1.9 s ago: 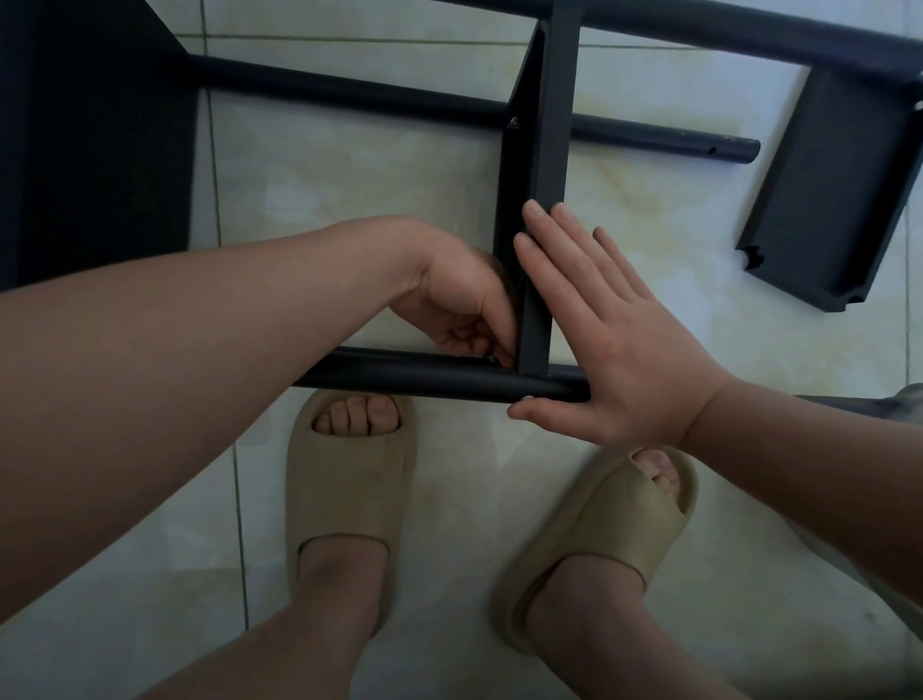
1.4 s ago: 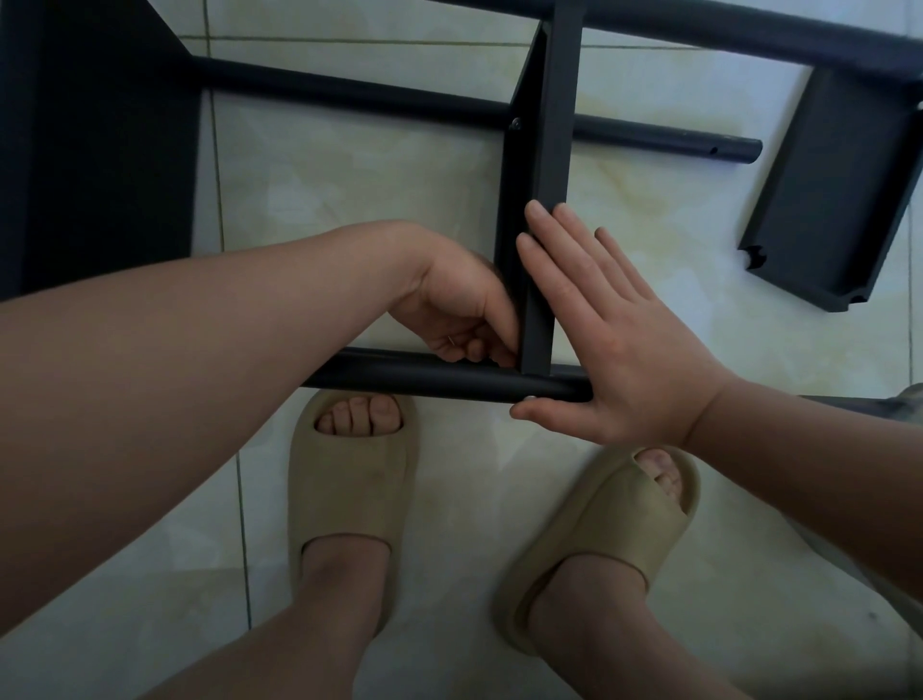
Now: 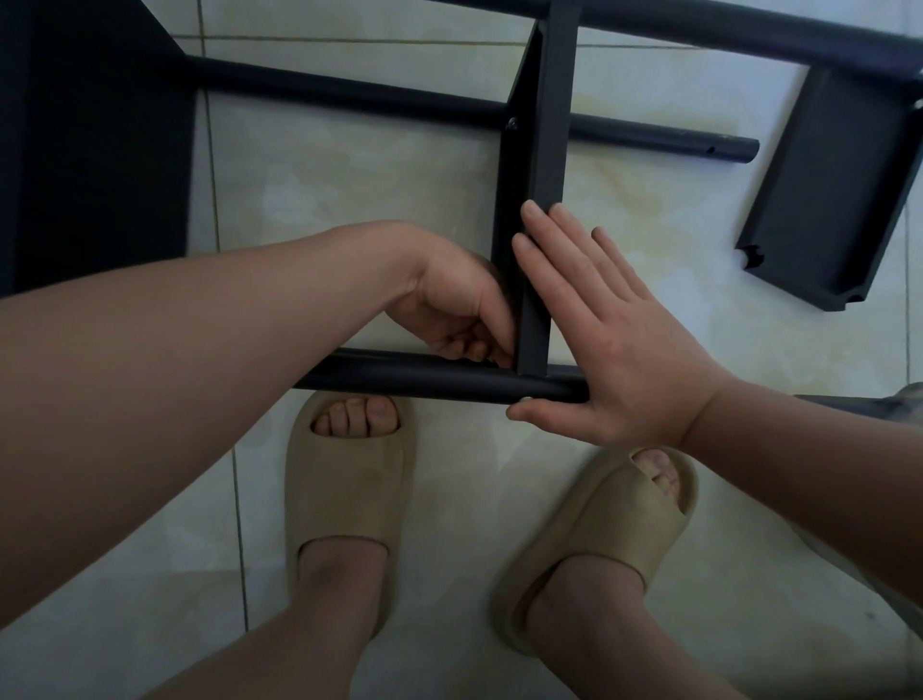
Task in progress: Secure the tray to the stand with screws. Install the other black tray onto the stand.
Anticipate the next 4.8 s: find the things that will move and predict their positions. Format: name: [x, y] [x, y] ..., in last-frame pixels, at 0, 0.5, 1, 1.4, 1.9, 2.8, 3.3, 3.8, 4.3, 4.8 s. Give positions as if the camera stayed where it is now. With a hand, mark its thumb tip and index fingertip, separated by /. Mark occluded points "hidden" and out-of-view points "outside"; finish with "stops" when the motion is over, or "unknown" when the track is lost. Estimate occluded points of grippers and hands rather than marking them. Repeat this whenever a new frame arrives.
black shelf stand: [529, 180] [538, 184] [552, 251] [530, 220] [623, 93] hidden outside outside outside outside
left hand: [505, 363]/[513, 364] [501, 303]/[496, 302] [623, 139]/[669, 82] [617, 59]/outside unknown
right hand: [503, 394]/[529, 235] [506, 411]/[522, 232] [615, 397]/[607, 306] [594, 406]/[576, 374] [774, 375]/[739, 335] unknown

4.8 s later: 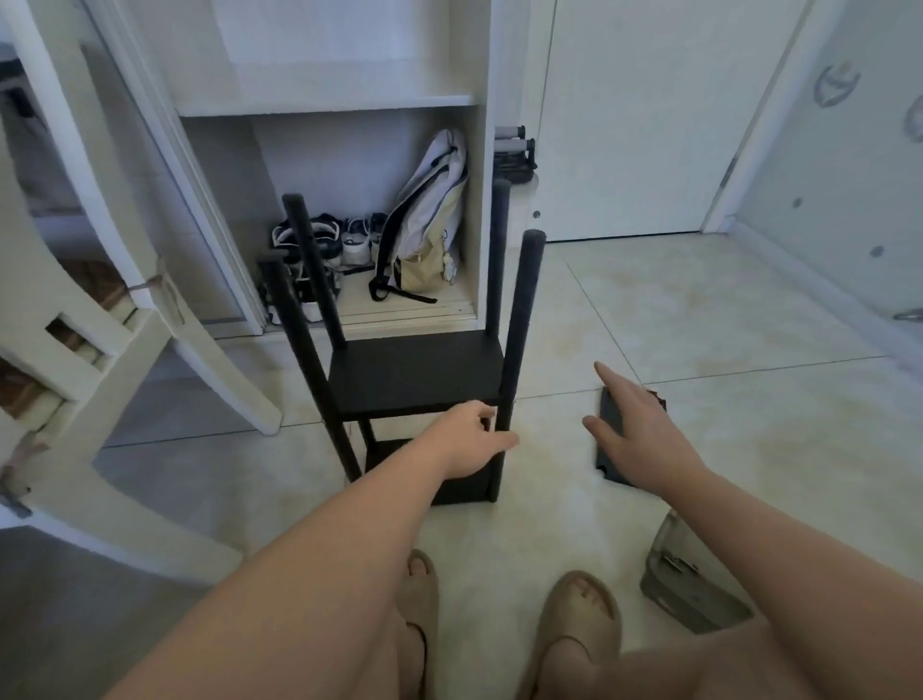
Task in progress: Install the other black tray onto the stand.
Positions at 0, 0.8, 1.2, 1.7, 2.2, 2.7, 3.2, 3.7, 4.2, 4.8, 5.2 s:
black tray: [613, 433] [613, 433] [636, 437] [652, 431] [715, 408] [808, 169] outside [396, 123] [398, 147] [407, 193] [406, 209]
left hand: [516, 433]/[492, 408] [629, 471]/[606, 452] [624, 466]/[612, 456] [613, 426]/[611, 424] [657, 400]/[654, 400] [687, 220]/[677, 194] outside [230, 117]/[265, 127] [357, 174]/[372, 195] [376, 218]/[384, 239] [374, 223]/[381, 247]
right hand: [587, 416]/[598, 363] [674, 458]/[688, 432] [653, 452]/[668, 445] [681, 435]/[678, 441] [760, 406]/[746, 411] outside/[893, 137] outside [471, 137]/[454, 144] [449, 175]/[445, 173] [450, 210]/[442, 223] [449, 216]/[443, 233]

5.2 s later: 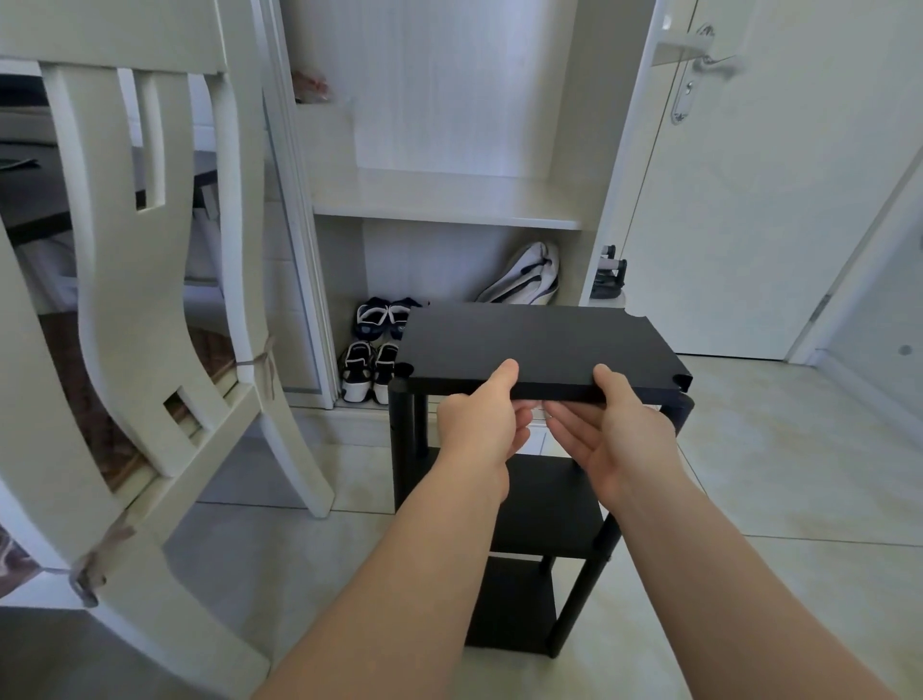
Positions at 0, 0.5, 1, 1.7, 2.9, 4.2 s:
black tray: [537, 348] [534, 352] [529, 349] [535, 357] [536, 359] [529, 383]
left hand: [511, 365]/[508, 384] [485, 365]/[464, 392] [480, 364]/[475, 389] [477, 373]/[468, 396] [477, 370]/[472, 396] [476, 397]/[468, 418]
right hand: [590, 369]/[577, 381] [600, 371]/[593, 384] [606, 368]/[593, 386] [598, 380]/[588, 395] [599, 383]/[592, 399] [587, 408]/[583, 426]

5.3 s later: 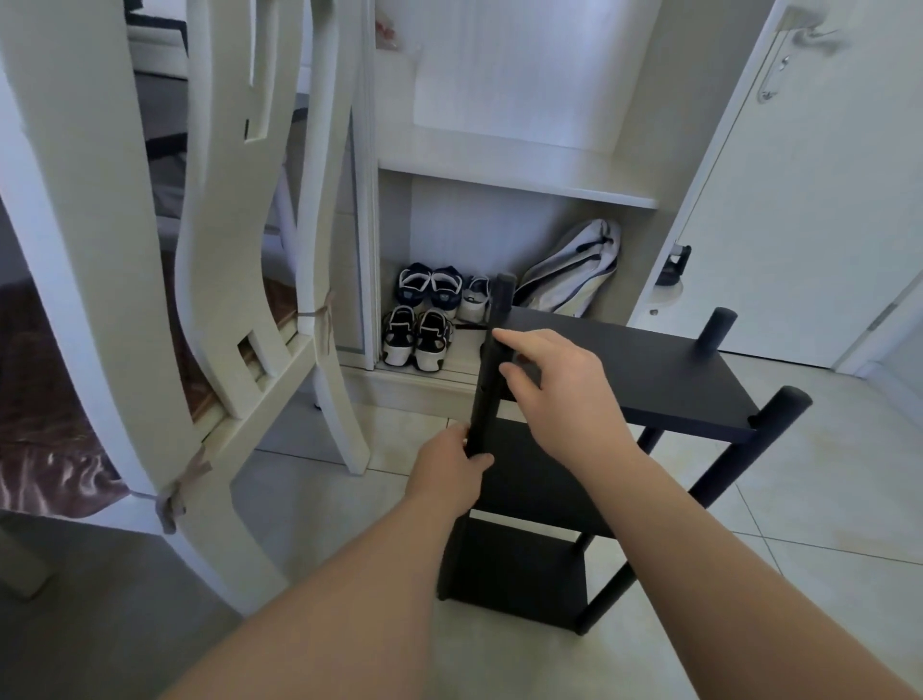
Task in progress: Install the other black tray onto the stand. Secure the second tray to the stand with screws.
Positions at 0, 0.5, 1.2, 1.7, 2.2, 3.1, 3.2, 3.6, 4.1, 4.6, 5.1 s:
black shelf stand: [531, 476] [638, 488] [607, 505] [538, 498] [534, 511] [534, 511] [534, 511] [534, 511] [534, 511] [536, 474] [529, 471]
black tray: [635, 372] [635, 372] [635, 372] [635, 372] [635, 372] [635, 372] [635, 372] [635, 372] [635, 372] [739, 517] [725, 520]
silver screw: hidden hidden hidden hidden hidden hidden hidden outside [763, 579] [726, 551] [716, 552]
left hand: [490, 452]/[482, 429] [628, 428]/[628, 408] [730, 553]/[721, 537] [649, 533]/[643, 520] [762, 692]/[775, 667] outside outside outside [700, 557]/[703, 559] [698, 524]/[690, 543] [697, 521]/[696, 541]
right hand: [507, 361]/[496, 321] [771, 359]/[768, 335] [856, 578]/[854, 569] [747, 555]/[738, 539] outside/[865, 692] outside outside outside [780, 570]/[788, 571] [755, 559]/[750, 553] [743, 565]/[742, 564]

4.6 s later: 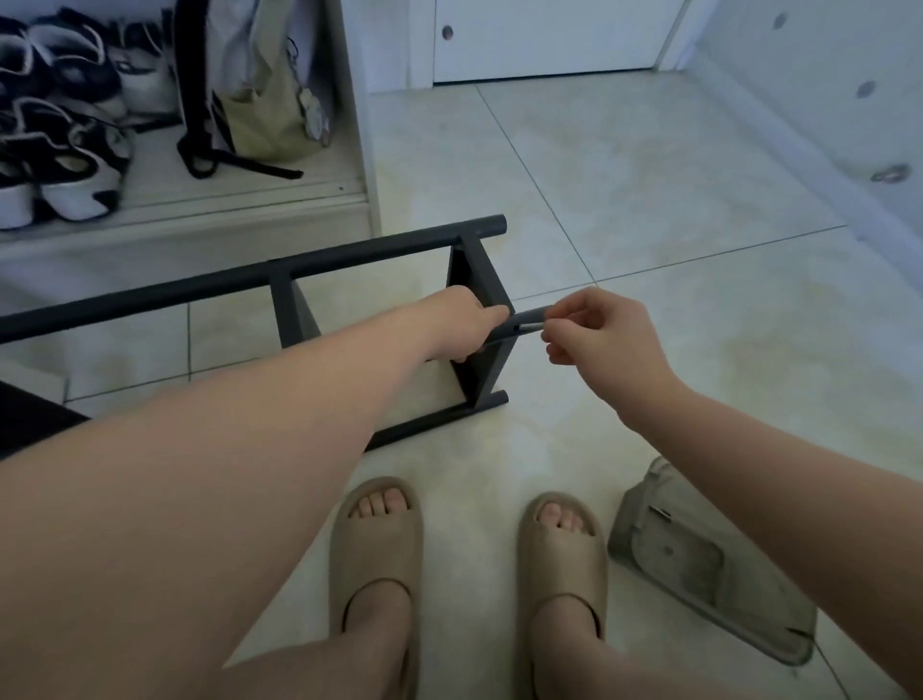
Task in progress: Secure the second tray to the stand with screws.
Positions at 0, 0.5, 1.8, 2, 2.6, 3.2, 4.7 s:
black shelf stand: [296, 318] [289, 316] [292, 319] [293, 320] [304, 364] stops
silver screw: [532, 328] [526, 332] [512, 337] stops
left hand: [488, 310]/[479, 340] [492, 305]/[492, 331] [501, 306]/[492, 331] [498, 305]/[491, 325] [533, 346]/[526, 333] [615, 509]/[610, 492] [635, 520]/[643, 526]
right hand: [556, 332]/[547, 327] [545, 343]/[542, 343] [525, 341]/[523, 342] [520, 335]/[532, 336] [572, 384]/[576, 356] [693, 518]/[679, 480] [660, 520]/[657, 518]

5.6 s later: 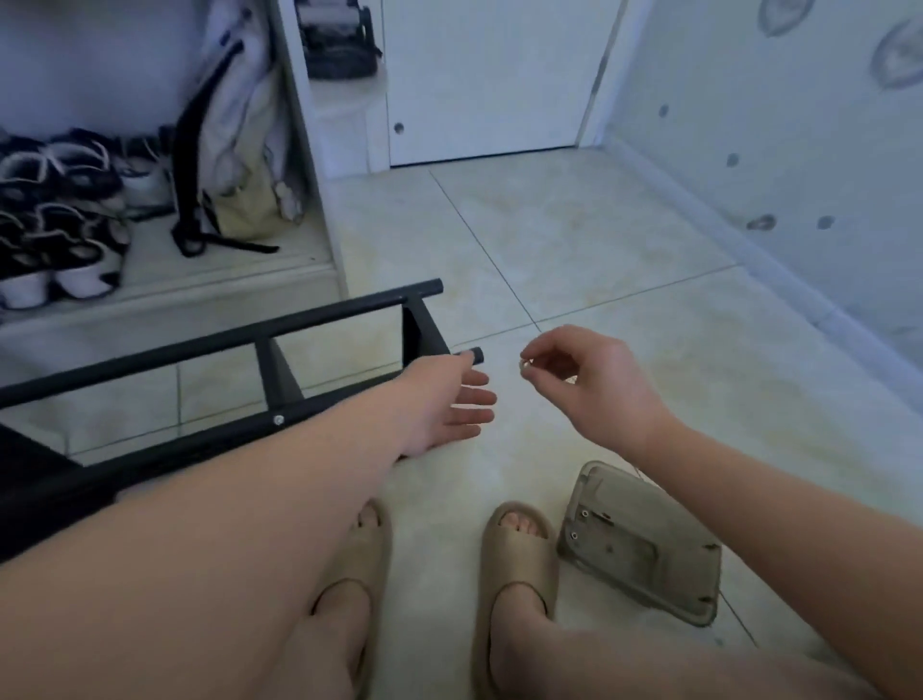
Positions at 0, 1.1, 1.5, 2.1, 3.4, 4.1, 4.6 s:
black shelf stand: [280, 387] [289, 386] [287, 410] [284, 509] [264, 544] [269, 551] [264, 569]
black tray: [423, 335] [423, 359] [435, 400] [459, 585] outside outside outside
silver screw: hidden [449, 365] [460, 419] hidden hidden hidden hidden
small silver nut: [525, 364] hidden hidden hidden outside outside hidden
left hand: [471, 355]/[489, 386] [348, 399]/[340, 395] [332, 440]/[336, 440] [298, 647]/[314, 640] outside outside outside
right hand: [530, 372]/[526, 366] [437, 371]/[427, 337] [453, 421]/[442, 380] outside/[461, 567] outside/[471, 647] outside/[471, 639] outside/[475, 632]

